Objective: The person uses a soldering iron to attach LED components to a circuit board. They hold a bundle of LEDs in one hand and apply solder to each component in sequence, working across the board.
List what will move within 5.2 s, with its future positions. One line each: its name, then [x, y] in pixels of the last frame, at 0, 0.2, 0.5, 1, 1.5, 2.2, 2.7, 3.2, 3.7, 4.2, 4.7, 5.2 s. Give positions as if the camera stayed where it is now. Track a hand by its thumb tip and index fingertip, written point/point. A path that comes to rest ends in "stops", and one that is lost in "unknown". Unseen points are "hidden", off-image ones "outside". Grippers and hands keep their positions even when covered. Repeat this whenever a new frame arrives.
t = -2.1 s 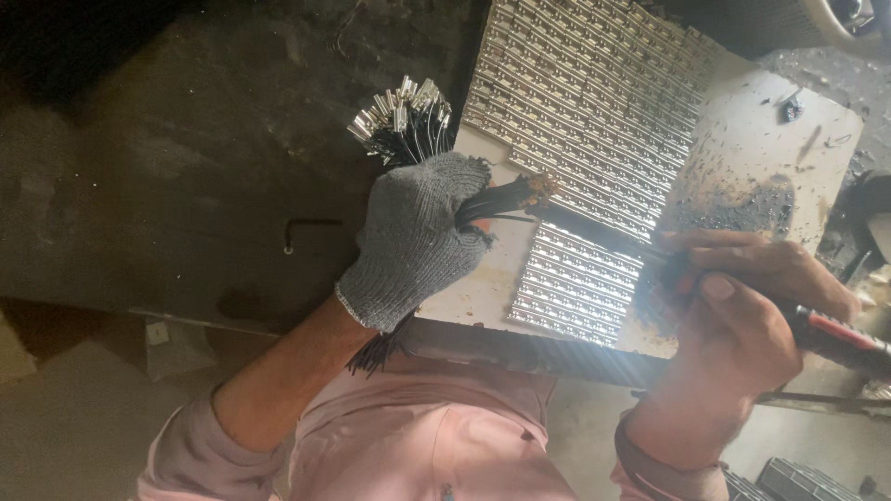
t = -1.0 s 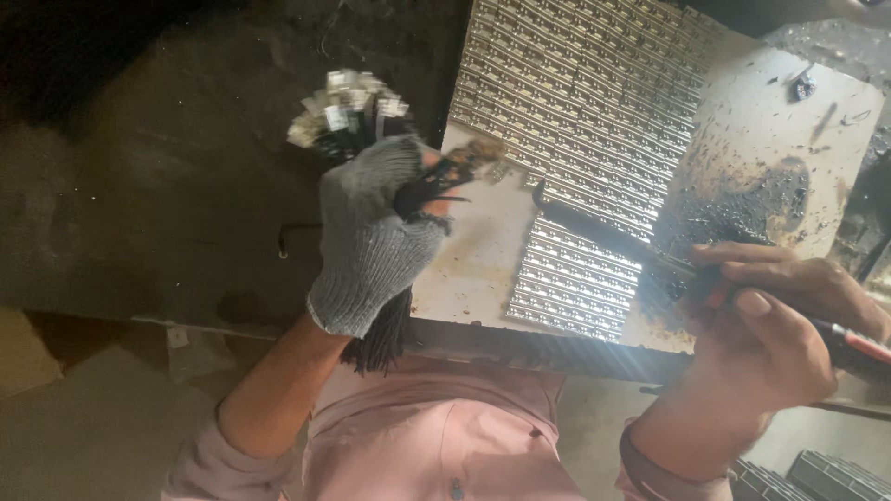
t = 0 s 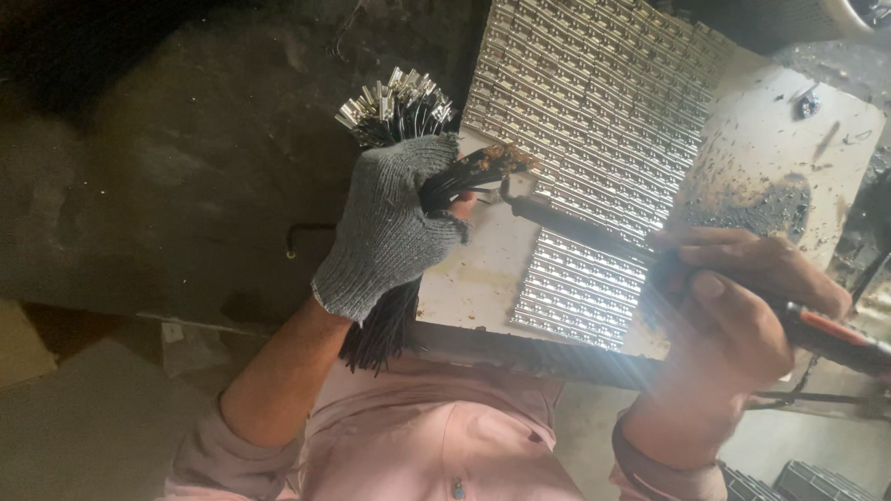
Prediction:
soldering iron with red and black handle: [675, 264] [682, 269] [672, 269] [651, 292] [846, 323] [851, 384] [760, 324] [720, 274] [718, 268] [697, 271] [766, 264] [851, 394]
bundle of black wires with metal ends: [406, 206] [399, 204] [406, 206] [410, 207] [406, 207] [373, 212] [420, 203] [431, 201] [438, 203] [439, 205] [437, 203] [313, 164]
left hand: [473, 196]/[461, 193] [477, 194]/[455, 192] [480, 201]/[462, 188] [472, 196]/[455, 198] [471, 188]/[464, 182] [415, 183]/[406, 183] [484, 174]/[492, 163] [504, 182]/[500, 181] [509, 188]/[496, 191] [514, 188]/[496, 188] [511, 194]/[499, 182] [330, 140]/[346, 120]
right hand: [697, 277]/[710, 275] [704, 274]/[718, 277] [708, 285]/[715, 280] [652, 287]/[651, 279] outside [885, 407]/[870, 392] [822, 351]/[802, 345] [744, 281]/[739, 286] [763, 275]/[754, 273] [726, 273]/[724, 264] [847, 298]/[820, 292] outside/[872, 398]

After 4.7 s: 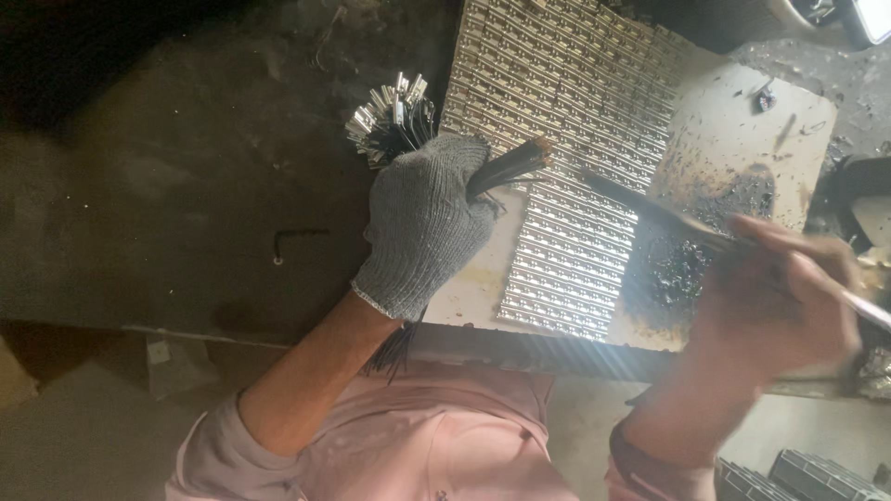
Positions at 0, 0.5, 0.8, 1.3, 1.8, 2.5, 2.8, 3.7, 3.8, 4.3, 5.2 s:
soldering iron with red and black handle: [738, 250] [825, 370] [835, 369] [828, 362] [825, 354] [696, 237] [669, 212] [831, 381] [820, 389] [821, 361] [687, 230]
bundle of black wires with metal ends: [420, 206] [296, 173] [306, 159] [340, 155] [347, 162] [390, 173] [399, 175] [361, 170] [284, 142] [353, 175] [417, 177]
left hand: [492, 195]/[480, 184] [312, 148]/[327, 128] [346, 127]/[352, 128] [391, 121]/[392, 115] [405, 131]/[407, 129] [456, 141]/[460, 133] [455, 150]/[449, 154] [399, 133]/[410, 122] [315, 89]/[325, 98] [404, 134]/[407, 138] [492, 160]/[467, 167]
right hand: [814, 278]/[789, 274] [867, 385]/[844, 373] [876, 380]/[850, 371] [869, 380]/[849, 364] [863, 378]/[848, 371] [711, 243]/[721, 236] [705, 214]/[681, 202] [878, 408]/[860, 390] [854, 399]/[832, 385] [849, 374]/[829, 359] [722, 232]/[711, 231]

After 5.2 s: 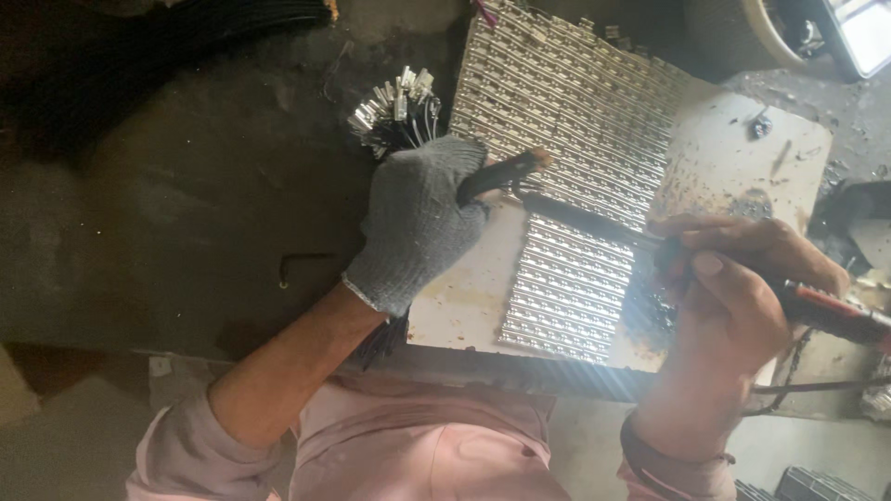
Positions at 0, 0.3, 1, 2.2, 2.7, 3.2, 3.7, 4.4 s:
soldering iron with red and black handle: [685, 256] [671, 260] [846, 321] [785, 330] [688, 255] [688, 304] [865, 384] [816, 367]
bundle of black wires with metal ends: [420, 200] [429, 203] [417, 199] [410, 211] [426, 215] [427, 211] [410, 203] [320, 170]
left hand: [493, 184]/[469, 192] [495, 195]/[483, 193] [481, 183]/[470, 185] [464, 173]/[475, 177] [508, 198]/[483, 182] [495, 195]/[482, 184] [472, 175]/[463, 183] [362, 105]/[362, 108]
right hand: [720, 259]/[709, 257] [702, 262]/[687, 253] outside [849, 358]/[826, 337] [686, 241]/[703, 250] [679, 293]/[670, 275] outside [850, 390]/[829, 374]

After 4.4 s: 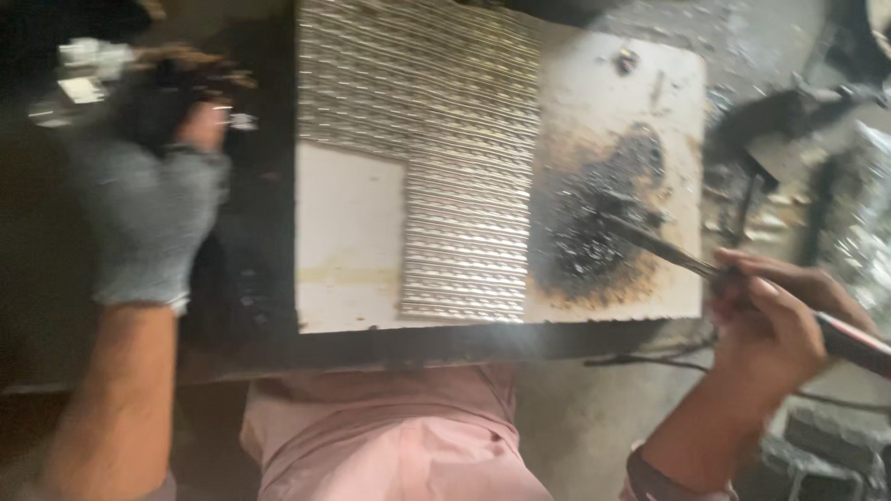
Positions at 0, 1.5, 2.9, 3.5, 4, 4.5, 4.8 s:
soldering iron with red and black handle: [735, 287] [506, 141] [734, 290] [743, 285] [703, 250] [597, 200] [537, 160]
bundle of black wires with metal ends: [181, 174] [252, 174] [133, 111] [156, 105] [183, 125] [201, 137] [211, 131]
left hand: [208, 100]/[215, 105] [312, 136]/[308, 131] [129, 48]/[165, 69] [205, 68]/[188, 54] [219, 57]/[229, 48] [254, 77]/[257, 73] [274, 94]/[269, 94]
right hand: [767, 302]/[748, 291] [533, 120]/[523, 127] [757, 289]/[737, 275] [756, 276]/[735, 265] [754, 280]/[737, 277] [638, 202]/[626, 198] [567, 159]/[554, 148]

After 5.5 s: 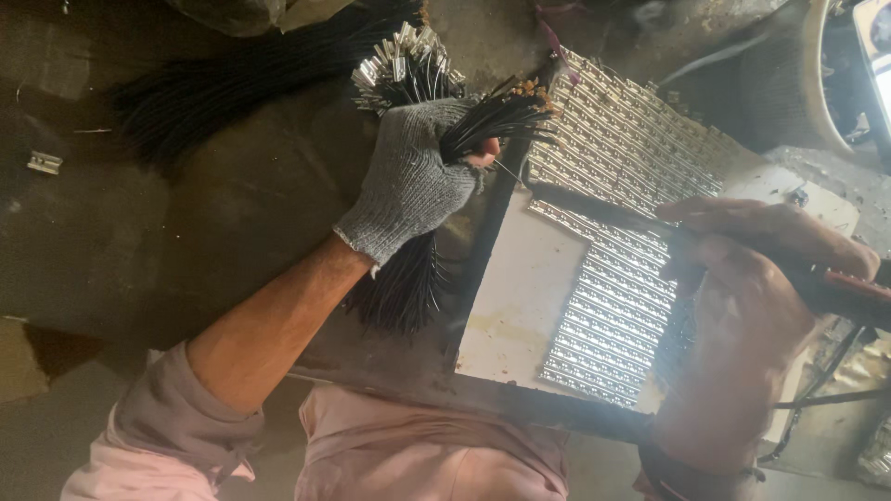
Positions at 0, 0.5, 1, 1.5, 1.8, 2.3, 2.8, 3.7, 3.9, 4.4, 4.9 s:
soldering iron with red and black handle: [696, 242] [701, 264] [874, 425] [833, 460] [830, 468] [864, 428] [823, 437] [700, 270] [694, 275] [802, 313] [834, 472]
bundle of black wires with metal ends: [423, 170] [423, 168] [401, 152] [364, 143] [372, 150] [387, 149] [418, 172] [431, 191] [431, 189] [433, 186] [371, 150]
left hand: [492, 142]/[492, 148] [487, 151]/[485, 150] [438, 134]/[448, 140] [398, 117]/[394, 106] [405, 122]/[417, 104] [425, 124]/[435, 110] [480, 145]/[475, 153] [494, 186]/[491, 177] [504, 186]/[496, 181] [499, 181]/[495, 171] [417, 128]/[414, 119]
right hand: [714, 222]/[698, 225] [684, 255]/[666, 255] outside [853, 459]/[837, 439] [831, 450]/[820, 444] [879, 416]/[854, 408] [870, 477]/[850, 458] [734, 264]/[716, 251] [716, 257]/[704, 250] [865, 357]/[840, 337] [856, 485]/[843, 459]

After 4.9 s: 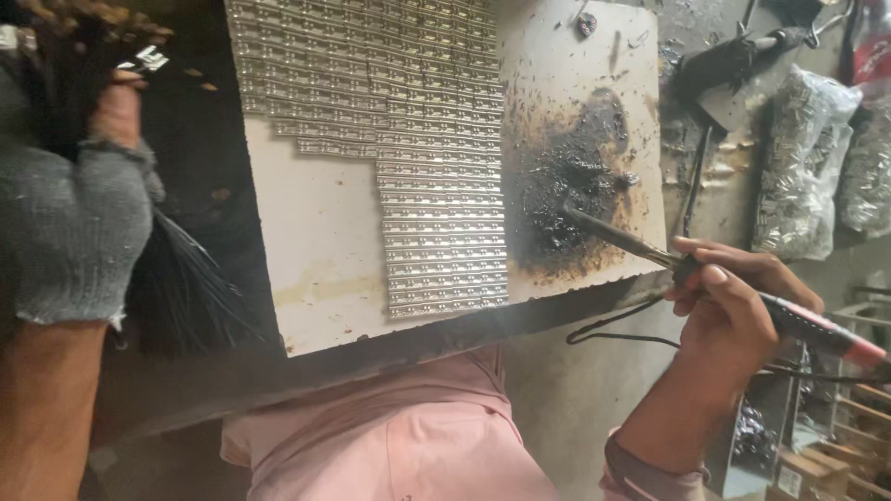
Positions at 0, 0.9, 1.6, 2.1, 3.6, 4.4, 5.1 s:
soldering iron with red and black handle: [702, 276] [480, 132] [497, 130] [700, 269] [435, 119] [724, 188] [645, 222]
bundle of black wires with metal ends: [91, 160] [193, 169] [197, 169] [77, 159] [188, 144] [161, 145] [112, 137]
left hand: [135, 112]/[129, 103] [250, 116]/[243, 115] [247, 112]/[243, 103] [71, 84]/[85, 82] [231, 93]/[234, 79] [202, 100]/[191, 72] [170, 69]/[161, 54]
right hand: [720, 278]/[706, 260] [495, 108]/[482, 124] [490, 119]/[491, 125] [734, 279]/[720, 265] [413, 100]/[404, 92] [796, 204]/[760, 194] [684, 230]/[666, 216]

